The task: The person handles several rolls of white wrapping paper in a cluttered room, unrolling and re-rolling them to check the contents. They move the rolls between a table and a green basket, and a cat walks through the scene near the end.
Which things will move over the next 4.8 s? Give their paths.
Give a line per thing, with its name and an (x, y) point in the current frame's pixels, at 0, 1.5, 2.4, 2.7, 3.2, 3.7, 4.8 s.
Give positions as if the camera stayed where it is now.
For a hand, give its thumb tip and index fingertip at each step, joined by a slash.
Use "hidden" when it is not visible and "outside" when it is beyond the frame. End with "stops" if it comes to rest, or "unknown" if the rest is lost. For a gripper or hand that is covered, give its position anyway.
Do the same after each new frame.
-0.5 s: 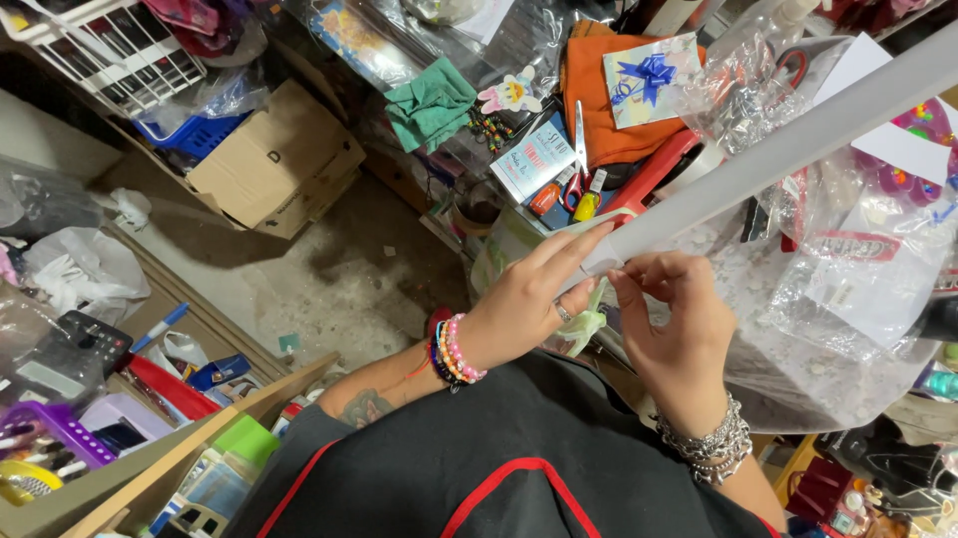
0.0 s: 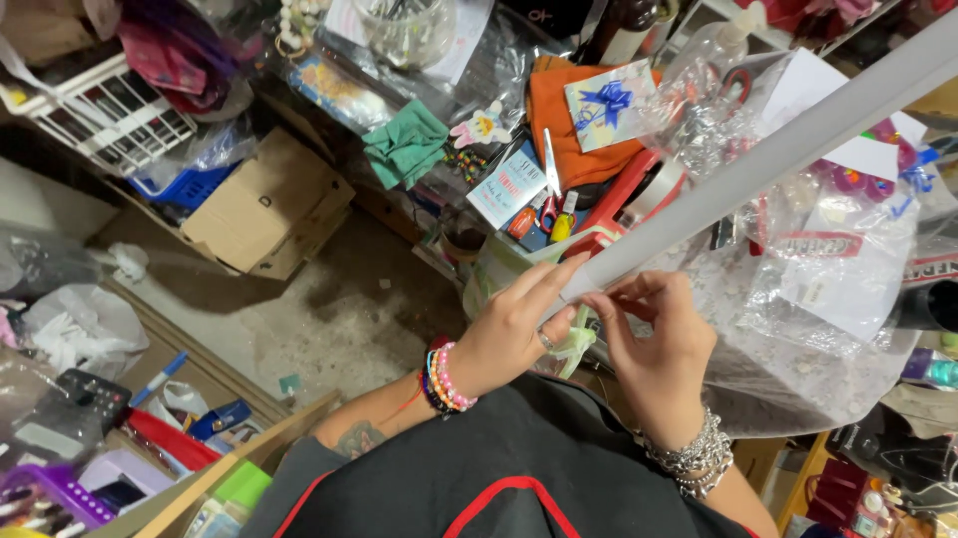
long white wrapping paper roll: (793, 148) outside outside outside outside outside outside
left hand: (574, 307)/(591, 255) (873, 370)/(898, 339) (798, 403)/(794, 391) (817, 423)/(791, 407) (858, 439)/(847, 405) (730, 462)/(712, 442) outside
right hand: (592, 293)/(636, 299) (835, 361)/(833, 338) outside outside outside outside outside

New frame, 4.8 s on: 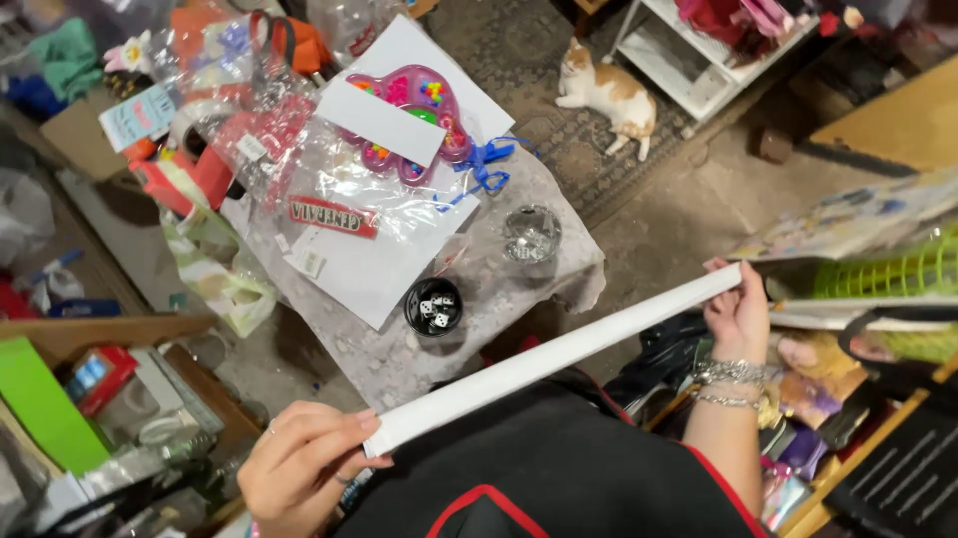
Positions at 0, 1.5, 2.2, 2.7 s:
long white wrapping paper roll: (561, 356) (678, 187) (698, 35) outside
left hand: (382, 455)/(368, 427) (626, 191)/(628, 175) outside outside
right hand: (740, 263)/(719, 262) (750, 135)/(747, 136) outside outside

